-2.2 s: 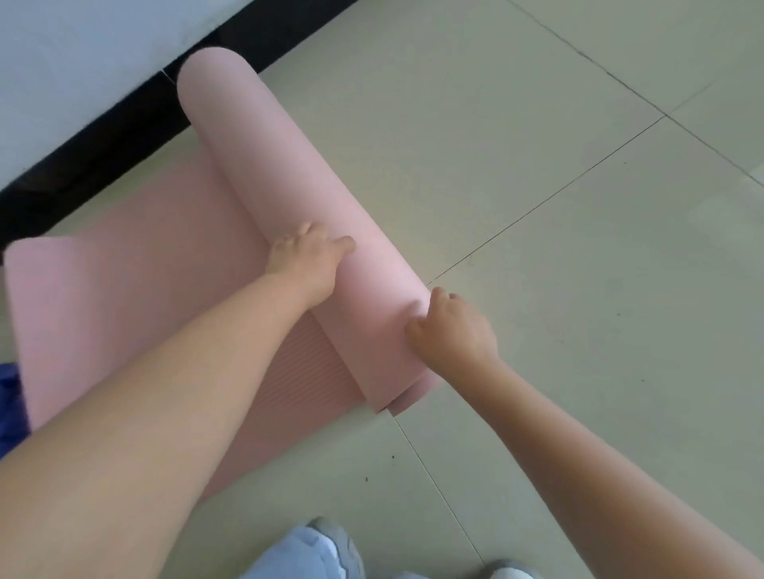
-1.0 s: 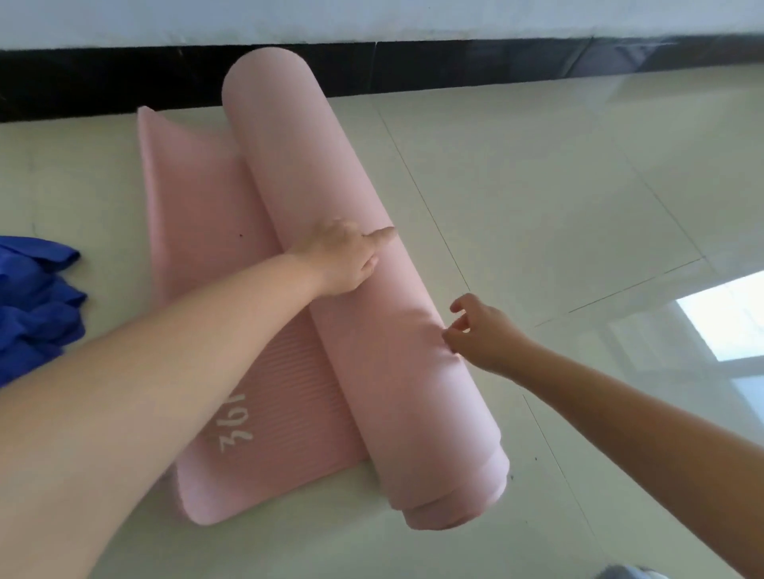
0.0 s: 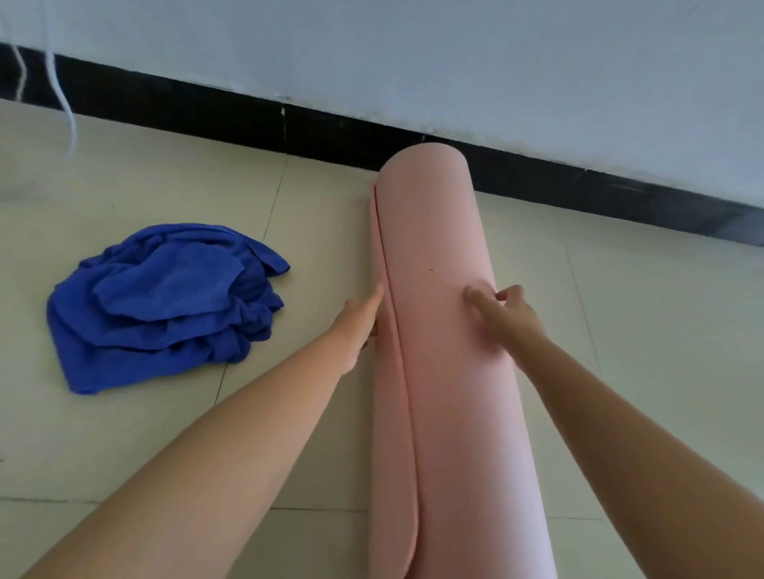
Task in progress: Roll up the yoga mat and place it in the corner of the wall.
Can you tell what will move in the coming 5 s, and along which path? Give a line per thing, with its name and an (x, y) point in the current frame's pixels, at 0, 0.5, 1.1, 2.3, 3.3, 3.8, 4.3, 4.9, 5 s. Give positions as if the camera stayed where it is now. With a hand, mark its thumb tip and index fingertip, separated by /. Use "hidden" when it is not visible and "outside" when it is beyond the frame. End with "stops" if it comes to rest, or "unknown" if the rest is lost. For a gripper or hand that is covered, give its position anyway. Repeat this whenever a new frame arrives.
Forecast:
pink yoga mat: (444, 352) (605, 292) hidden hidden hidden hidden hidden outside outside
left hand: (385, 282)/(371, 302) (517, 189)/(435, 170) outside unknown
right hand: (468, 287)/(493, 298) (621, 213)/(613, 202) outside unknown

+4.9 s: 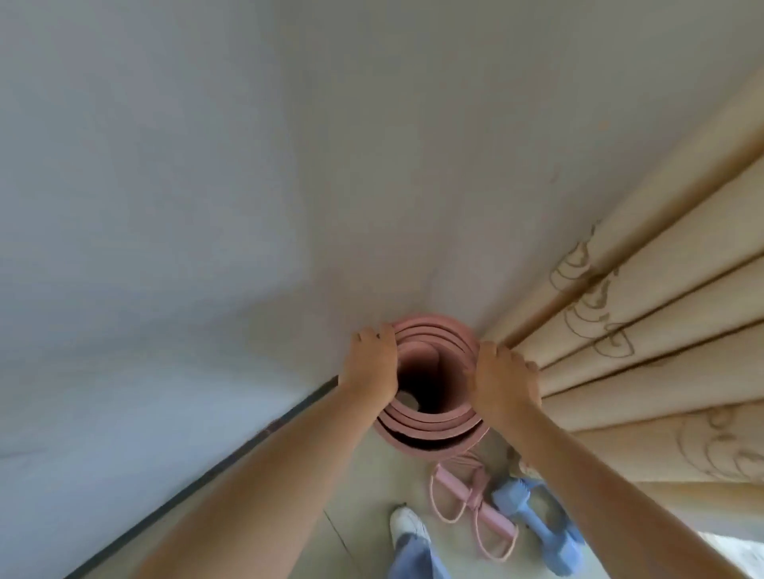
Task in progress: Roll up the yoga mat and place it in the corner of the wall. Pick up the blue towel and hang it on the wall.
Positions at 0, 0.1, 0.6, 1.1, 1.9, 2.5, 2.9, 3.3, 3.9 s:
pink yoga mat: (430, 388) (438, 371) (457, 329) (424, 328) stops
left hand: (386, 364)/(383, 326) (395, 339)/(391, 311) (419, 291)/(399, 276) outside unknown
right hand: (468, 365)/(481, 350) (472, 338)/(478, 323) (465, 296)/(484, 272) outside/(118, 565) unknown

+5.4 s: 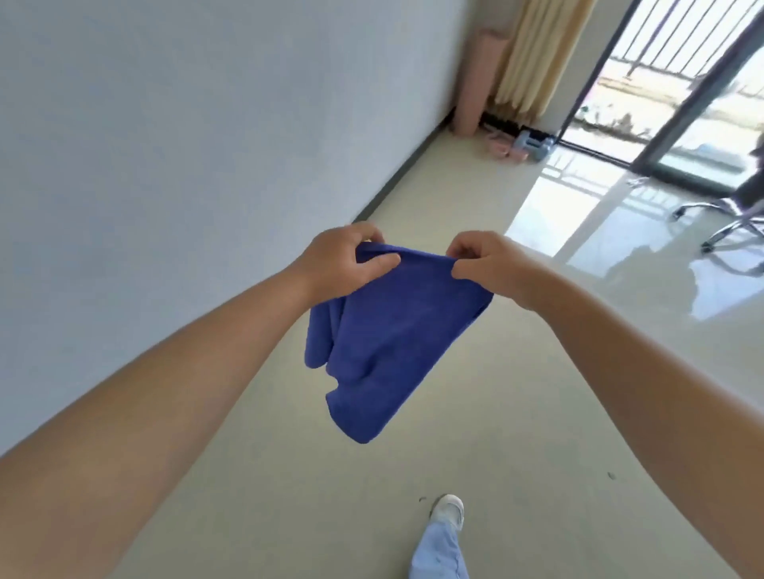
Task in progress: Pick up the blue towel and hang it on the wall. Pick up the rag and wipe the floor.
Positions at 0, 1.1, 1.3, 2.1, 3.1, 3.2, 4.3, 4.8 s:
blue towel: (388, 328) outside outside outside outside outside hidden hidden
left hand: (388, 249)/(386, 256) outside outside outside outside outside (575, 108)/(570, 117) (586, 198)/(579, 210)
right hand: (456, 271)/(448, 272) outside outside outside outside outside (561, 97)/(540, 96) (557, 173)/(526, 171)

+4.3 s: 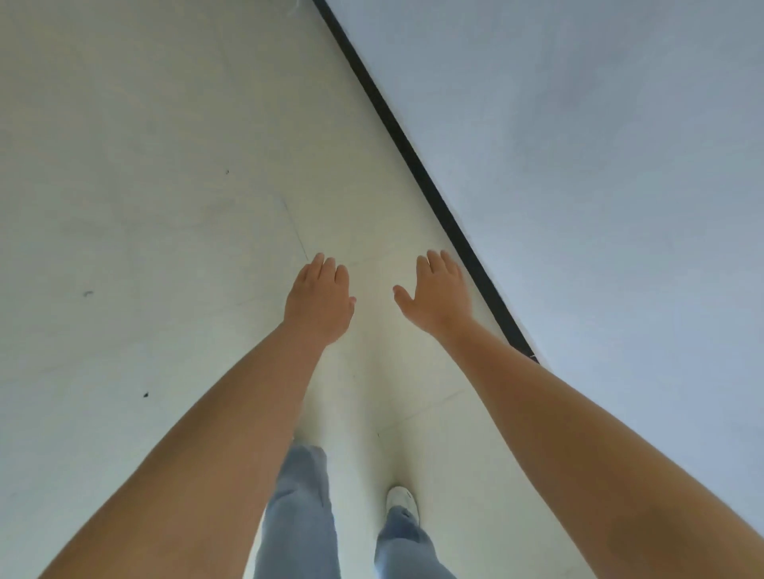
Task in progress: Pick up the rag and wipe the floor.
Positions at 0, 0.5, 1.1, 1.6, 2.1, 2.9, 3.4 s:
left hand: (352, 288)/(337, 253) (178, 21)/outside outside outside outside outside outside
right hand: (396, 283)/(422, 252) (230, 24)/(262, 11) outside outside outside outside outside

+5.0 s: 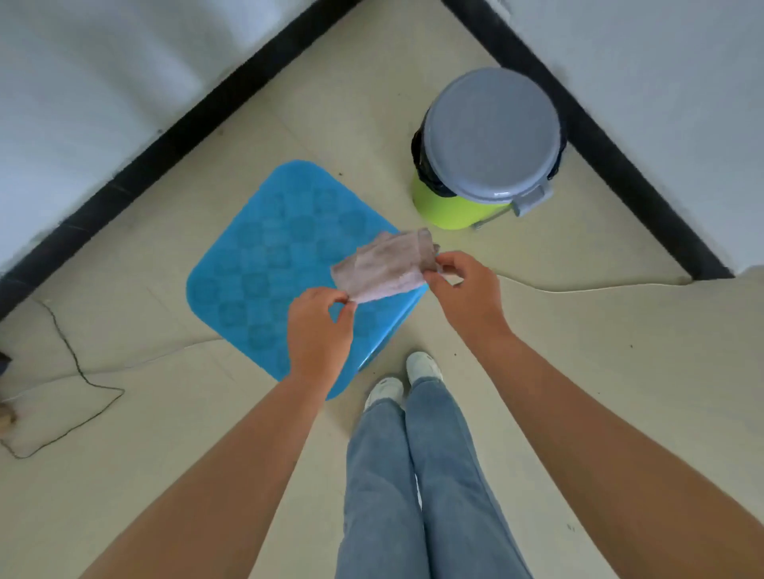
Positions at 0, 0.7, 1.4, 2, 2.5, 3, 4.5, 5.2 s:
gray-brown rag: (384, 265) outside hidden hidden outside outside outside outside
left hand: (346, 298)/(344, 299) outside unknown
right hand: (428, 270)/(427, 260) outside unknown

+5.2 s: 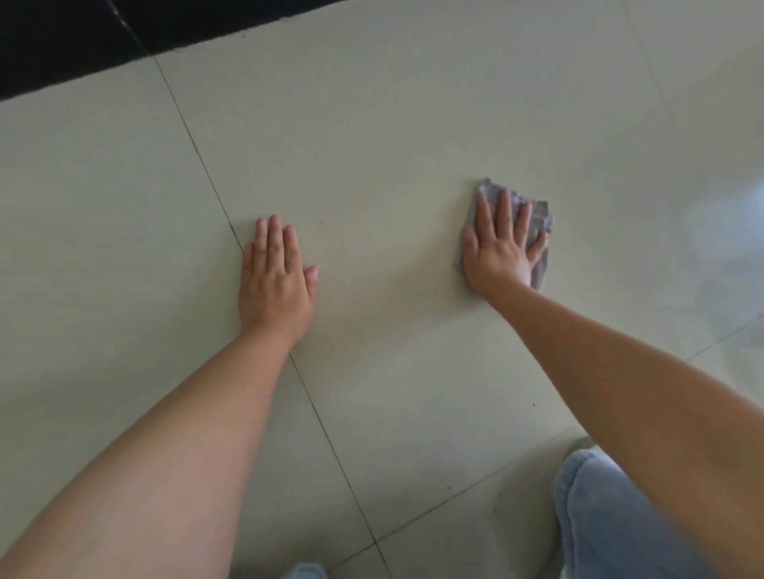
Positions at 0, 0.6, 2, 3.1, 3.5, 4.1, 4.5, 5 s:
gray-brown rag: (507, 233) (555, 283) (423, 117) (363, 227) (546, 319) (522, 146) (670, 157) (524, 250)
left hand: (312, 265)/(280, 230) (301, 267)/(274, 225) (220, 223)/(174, 187) (210, 221)/(175, 202) (331, 217)/(315, 169) (436, 251)/(401, 248) (468, 236)/(425, 223) (465, 218)/(419, 210)
right hand: (469, 226)/(480, 190) (513, 274)/(524, 242) (385, 112)/(393, 75) (319, 248)/(324, 234) (515, 316)/(532, 284) (491, 164)/(476, 130) (638, 155)/(628, 133) (519, 271)/(490, 271)

